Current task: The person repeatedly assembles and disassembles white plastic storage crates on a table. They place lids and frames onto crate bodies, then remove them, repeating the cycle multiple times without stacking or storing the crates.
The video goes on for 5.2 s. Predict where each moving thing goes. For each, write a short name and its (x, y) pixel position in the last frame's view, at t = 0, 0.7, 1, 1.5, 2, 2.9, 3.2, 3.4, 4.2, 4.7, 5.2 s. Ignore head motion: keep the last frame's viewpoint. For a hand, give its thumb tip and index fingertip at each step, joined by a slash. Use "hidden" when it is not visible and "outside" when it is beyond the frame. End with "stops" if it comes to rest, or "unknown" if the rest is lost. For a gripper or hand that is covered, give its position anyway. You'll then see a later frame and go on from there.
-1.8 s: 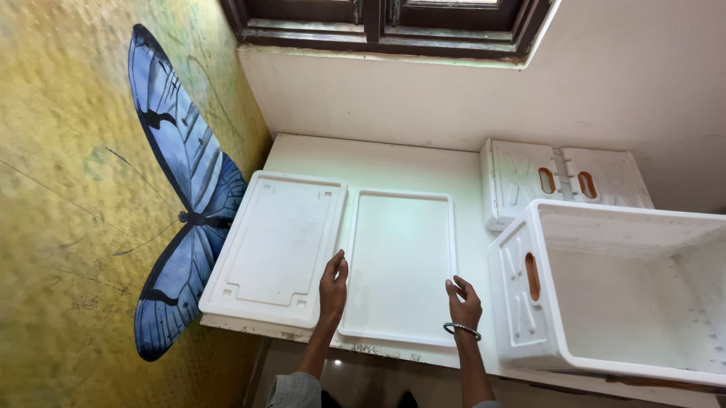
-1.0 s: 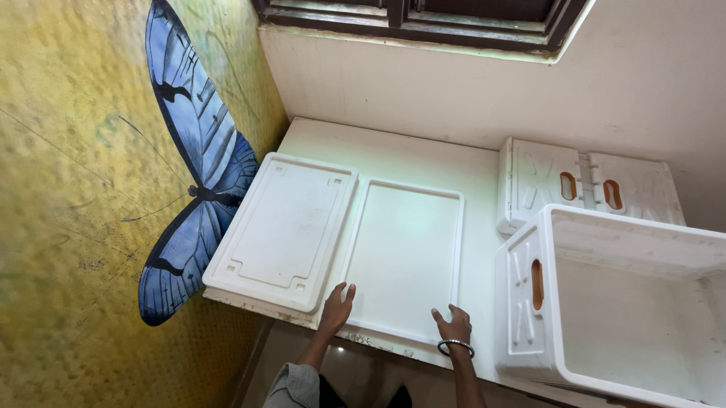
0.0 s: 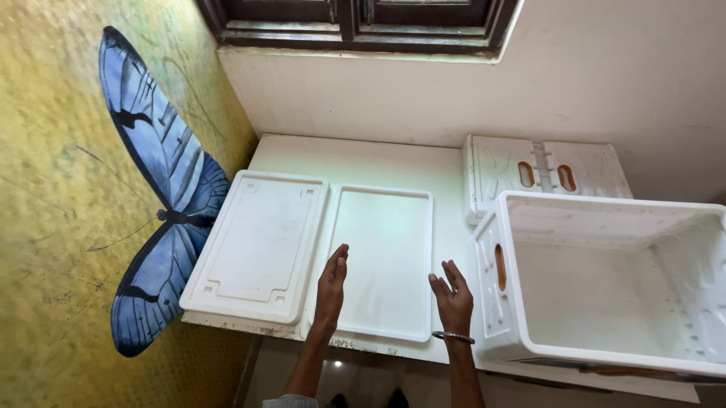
left hand: (342, 259)/(345, 245) (385, 275)/(389, 252) (427, 296)/(430, 270) (526, 335)/(518, 301) (543, 336)/(528, 305) (524, 258)/(510, 228) (509, 259)/(489, 235) (513, 260)/(492, 245) (527, 258)/(511, 260) stops
right hand: (431, 277)/(449, 263) (497, 305)/(501, 287) (536, 339)/(539, 317) (666, 388)/(647, 360) (700, 390)/(687, 366) outside outside outside outside outside outside

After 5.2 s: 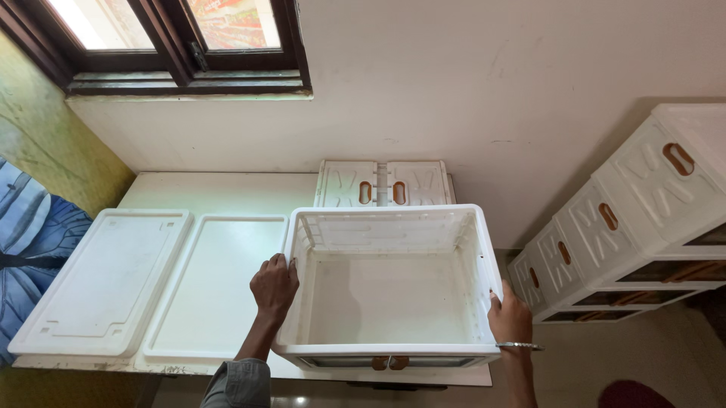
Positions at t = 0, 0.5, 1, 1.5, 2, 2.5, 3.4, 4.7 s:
left hand: (292, 261)/(284, 264) (291, 257)/(282, 252) (292, 261)/(284, 260) (291, 261)/(282, 257) (289, 259)/(279, 254) (286, 258)/(275, 251) (290, 259)/(279, 248) (284, 259)/(273, 247)
right hand: (493, 295)/(498, 289) (490, 296)/(501, 288) (492, 296)/(503, 290) (495, 291)/(506, 284) (487, 288)/(505, 284) (491, 274)/(490, 291) (483, 289)/(493, 273) (484, 272)/(489, 270)

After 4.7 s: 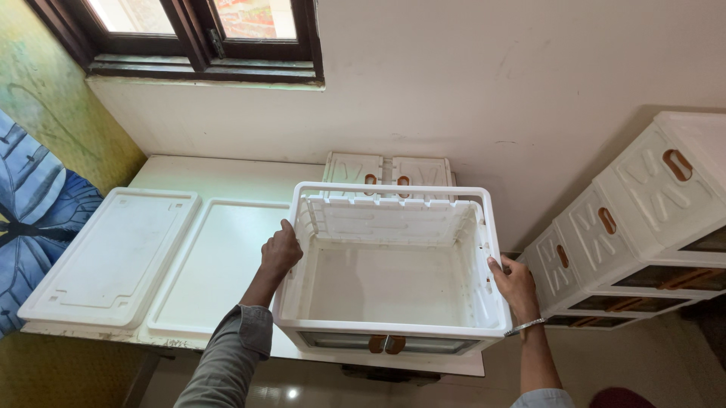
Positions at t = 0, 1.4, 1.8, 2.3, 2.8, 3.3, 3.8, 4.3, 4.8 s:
white rectangular plastic crate frame: (392, 254) (389, 253) (386, 253) (377, 255) (359, 264) (303, 276) (266, 271) (240, 261) (192, 260)
left hand: (296, 242)/(285, 230) (289, 241)/(276, 217) (298, 237)/(292, 229) (277, 251)/(273, 230) (240, 278)/(239, 263) (179, 307)/(183, 317) (135, 327)/(146, 326) (127, 338)/(138, 343) (77, 339)/(102, 333)
right hand: (490, 261)/(493, 260) (488, 254)/(489, 265) (487, 255)/(489, 262) (480, 256)/(480, 263) (461, 259)/(459, 260) (403, 262)/(406, 263) (384, 252)/(376, 257) (372, 248)/(365, 249) (312, 264)/(315, 254)

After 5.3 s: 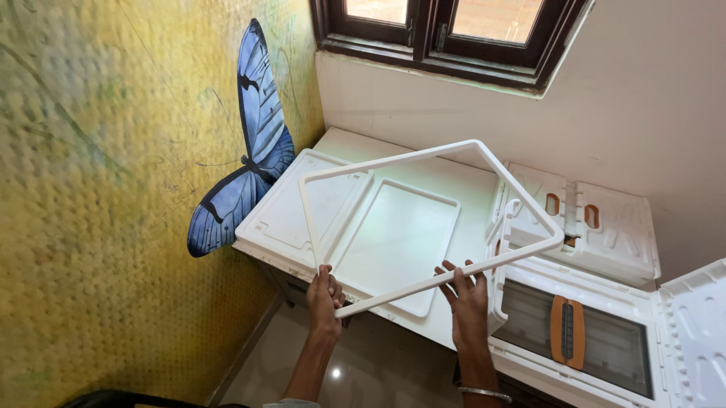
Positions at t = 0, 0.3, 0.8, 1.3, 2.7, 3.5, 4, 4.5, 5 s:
white rectangular plastic crate frame: (414, 221) (415, 215) (421, 200) (421, 207) (401, 230) (398, 239) stops
left hand: (321, 268)/(334, 270) (331, 269)/(342, 272) (336, 253)/(347, 252) (305, 232)/(314, 242) (339, 240)/(332, 239) (343, 247)/(339, 240) (343, 254)/(338, 240) (339, 256)/(338, 241) (338, 257)/(339, 237)
right hand: (460, 270)/(466, 261) (426, 268)/(445, 258) (444, 244)/(451, 230) (468, 232)/(462, 221) (437, 256)/(450, 250) (430, 260)/(443, 252) (430, 263)/(444, 254) stops

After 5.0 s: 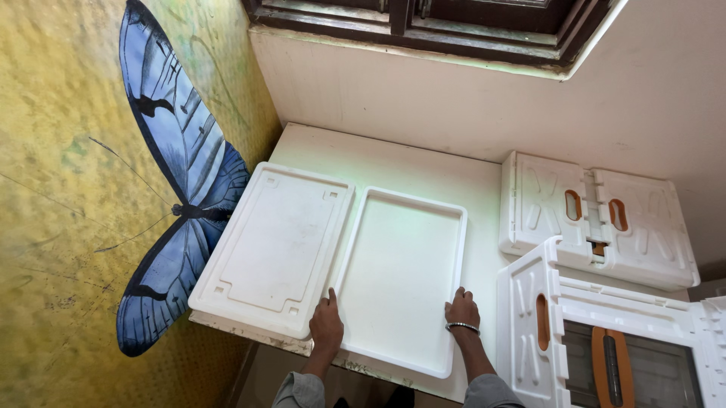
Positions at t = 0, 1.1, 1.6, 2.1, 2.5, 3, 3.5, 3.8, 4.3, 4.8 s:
white folding crate with orange handles: (614, 358) (614, 358) (614, 358) (614, 358) (614, 358) (614, 358) (614, 358) (614, 358) (614, 358) (608, 372)
left hand: (332, 316)/(328, 288) (345, 301)/(333, 278) (368, 275)/(363, 253) (437, 311)/(439, 279) (530, 369)/(529, 330) outside outside/(699, 394) outside/(711, 373) outside outside
right hand: (445, 303)/(463, 288) (444, 293)/(469, 285) (454, 299)/(471, 281) (539, 354)/(543, 324) outside/(624, 384) outside outside outside outside outside

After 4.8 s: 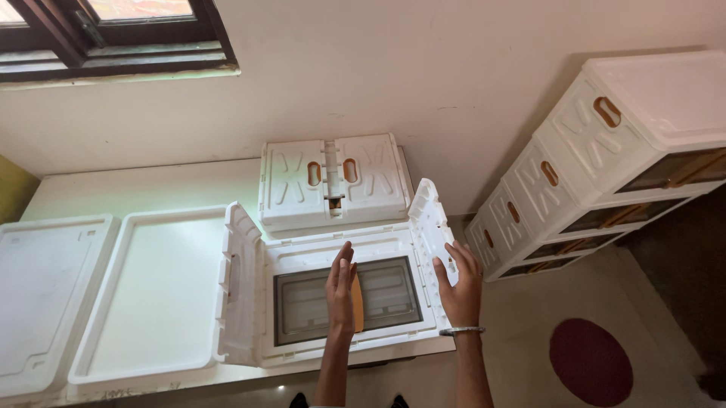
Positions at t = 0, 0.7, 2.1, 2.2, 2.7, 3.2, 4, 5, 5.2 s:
left hand: (343, 262)/(347, 243) (356, 260)/(348, 251) (358, 292)/(350, 253) (355, 290)/(350, 253) (333, 298)/(310, 272) (312, 326)/(309, 288) (319, 324)/(311, 287) (284, 269)/(271, 249) (235, 256)/(227, 244)
right hand: (435, 261)/(446, 246) (445, 262)/(450, 244) (456, 265)/(461, 256) (455, 264)/(459, 255) (394, 281)/(402, 261) (352, 299)/(359, 277) (350, 307)/(352, 290) stops

